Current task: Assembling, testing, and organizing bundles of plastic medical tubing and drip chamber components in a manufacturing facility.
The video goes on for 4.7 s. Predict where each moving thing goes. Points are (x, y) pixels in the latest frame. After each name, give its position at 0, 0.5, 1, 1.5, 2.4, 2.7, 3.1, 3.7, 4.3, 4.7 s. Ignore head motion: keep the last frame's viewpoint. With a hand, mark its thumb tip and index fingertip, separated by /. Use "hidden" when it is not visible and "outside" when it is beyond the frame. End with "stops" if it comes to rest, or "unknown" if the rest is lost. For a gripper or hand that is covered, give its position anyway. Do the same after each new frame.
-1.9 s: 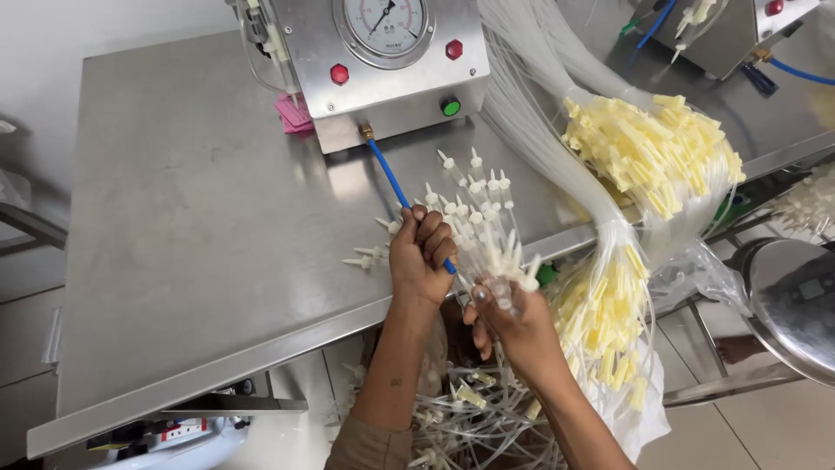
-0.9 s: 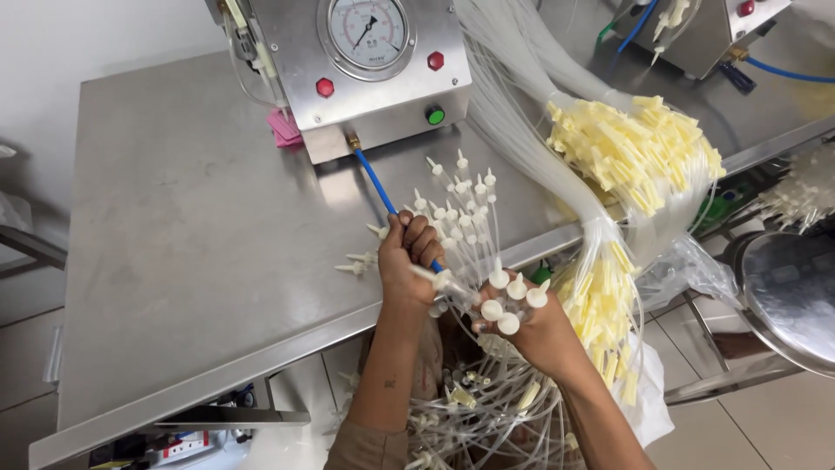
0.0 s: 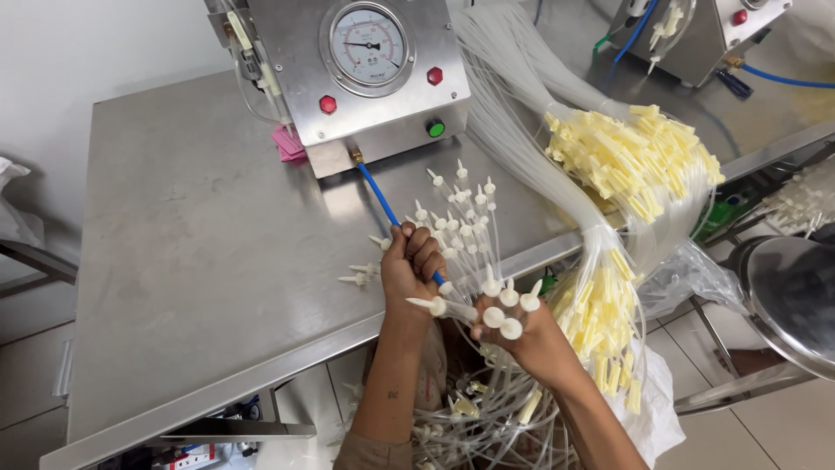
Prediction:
bunch of clear tubes with white drip chambers: (498, 308) (570, 340) (575, 341) (473, 319) (532, 317) (530, 322) (531, 322) (520, 348) (482, 291) (469, 274)
right hand: (477, 330)/(478, 318) (523, 337)/(521, 328) (522, 334)/(527, 324) (459, 330)/(470, 291) (506, 349)/(495, 324) (494, 339)/(496, 325) (495, 337)/(497, 328) (498, 373)/(485, 342) (464, 302)/(455, 304) (448, 288)/(444, 284)

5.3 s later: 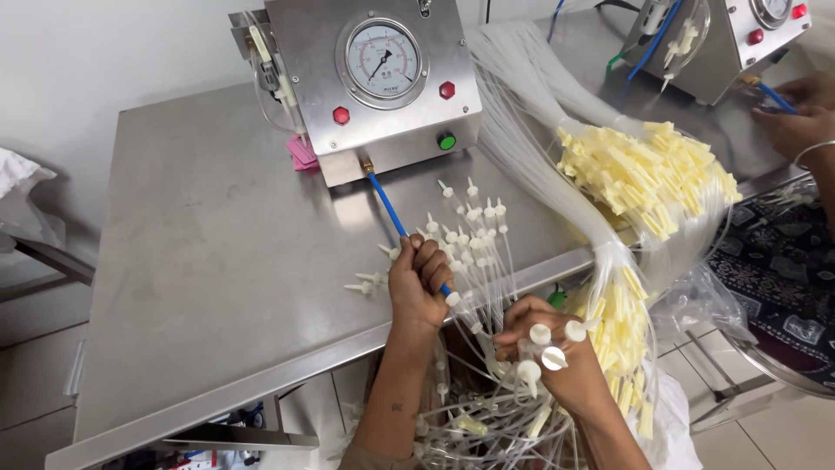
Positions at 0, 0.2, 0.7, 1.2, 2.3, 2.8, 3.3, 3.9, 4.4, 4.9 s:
bunch of clear tubes with white drip chambers: (547, 351) (550, 352) (548, 352) (527, 343) (490, 311) (523, 309) (542, 329) (540, 335) (526, 339) (506, 339)
right hand: (504, 350)/(501, 341) (506, 356)/(503, 340) (506, 353)/(503, 338) (494, 343)/(494, 338) (461, 306)/(467, 309) (496, 332)/(492, 324) (495, 346)/(507, 336) (492, 349)/(505, 342) (481, 350)/(495, 342) (480, 353)/(479, 347)

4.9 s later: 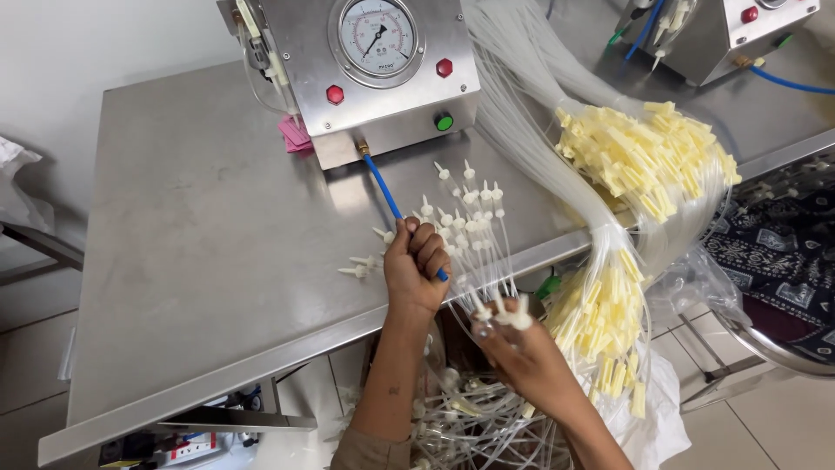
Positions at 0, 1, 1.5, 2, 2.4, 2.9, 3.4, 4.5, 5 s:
bunch of clear tubes with white drip chambers: (504, 322) (533, 299) (565, 315) (566, 320) (561, 319) (541, 310) (516, 344) (469, 297) (507, 257)
right hand: (477, 336)/(477, 330) (494, 331)/(491, 316) (509, 329)/(510, 325) (507, 325)/(513, 321) (507, 318)/(512, 320) (495, 315)/(501, 318) (484, 348)/(479, 344) (454, 294)/(460, 262) (477, 268)/(471, 268)

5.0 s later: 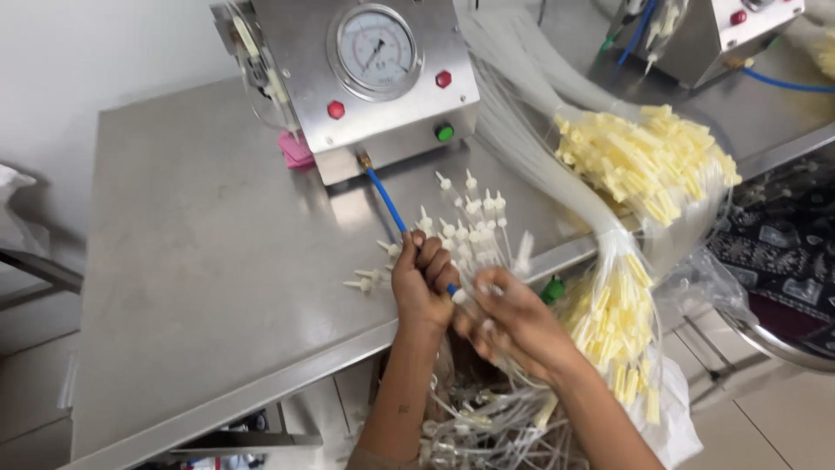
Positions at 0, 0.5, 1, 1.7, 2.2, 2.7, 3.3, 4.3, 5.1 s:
bunch of clear tubes with white drip chambers: (511, 277) (576, 340) (576, 339) (562, 336) (555, 360) (483, 323) (472, 309) (464, 316) (466, 322)
right hand: (481, 289)/(475, 288) (508, 370)/(509, 358) (509, 364)/(522, 359) (503, 354)/(512, 352) (521, 399)/(526, 389) (473, 328)/(483, 319) (462, 317)/(475, 298) (515, 375)/(502, 347) (500, 358)/(510, 358)

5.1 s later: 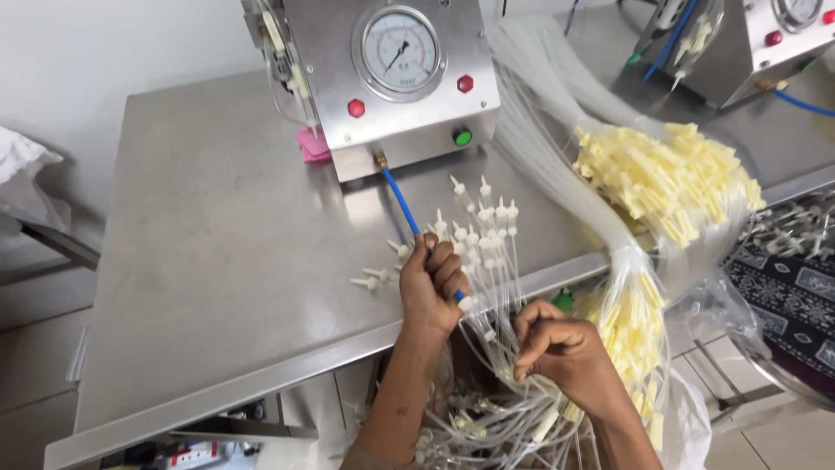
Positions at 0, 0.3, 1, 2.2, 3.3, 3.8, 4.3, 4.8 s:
bunch of clear tubes with white drip chambers: (480, 325) (482, 326) (481, 328) (482, 355) hidden hidden hidden hidden
bunch of clear tubes with white drip chambers: (489, 228) (489, 228) (489, 228) (489, 228) (535, 223) (510, 229) (562, 255) (597, 285)
left hand: (418, 232)/(430, 250) (419, 233)/(431, 251) (419, 236)/(430, 253) (417, 234)/(428, 249) (423, 228)/(472, 231) (539, 261)/(547, 281) (569, 286)/(554, 310) (572, 301)/(586, 302)
right hand: (514, 364)/(525, 364) (515, 363)/(527, 365) (515, 367)/(524, 366) (515, 388)/(522, 387) (539, 260)/(555, 239) (521, 305)/(538, 292) (598, 366)/(553, 311) (653, 290)/(646, 285)

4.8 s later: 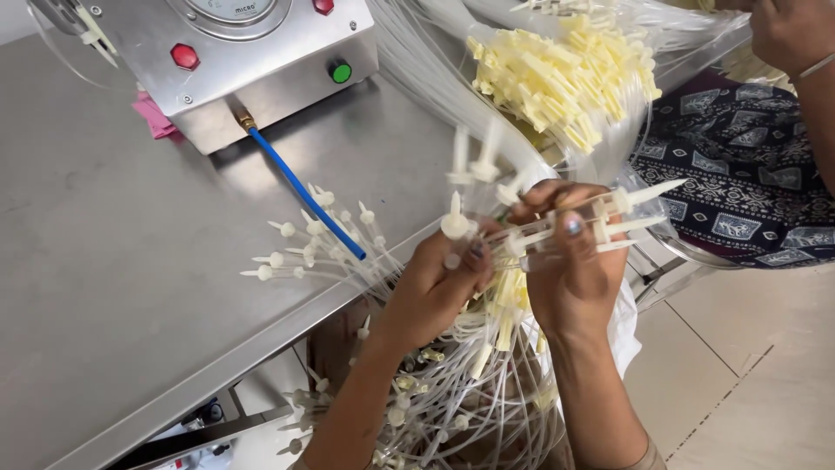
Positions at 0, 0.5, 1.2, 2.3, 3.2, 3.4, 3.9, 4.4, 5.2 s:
bunch of clear tubes with white drip chambers: (515, 215) (482, 204) (540, 263) (625, 257) (549, 302) (474, 257) (453, 237) (436, 202) (507, 255)
left hand: (485, 249)/(503, 243) (479, 228)/(486, 218) (513, 293)/(511, 277) (345, 335)/(335, 363) (352, 220)/(354, 207) (364, 229)/(354, 215) (365, 229)/(354, 219) stops
right hand: (567, 221)/(560, 213) (530, 230)/(532, 216) (541, 327)/(521, 204) (594, 283)/(574, 265) (543, 337)/(522, 325) (454, 291)/(443, 279) (426, 274)/(421, 250) (407, 233)/(402, 236) (452, 300)/(466, 270)

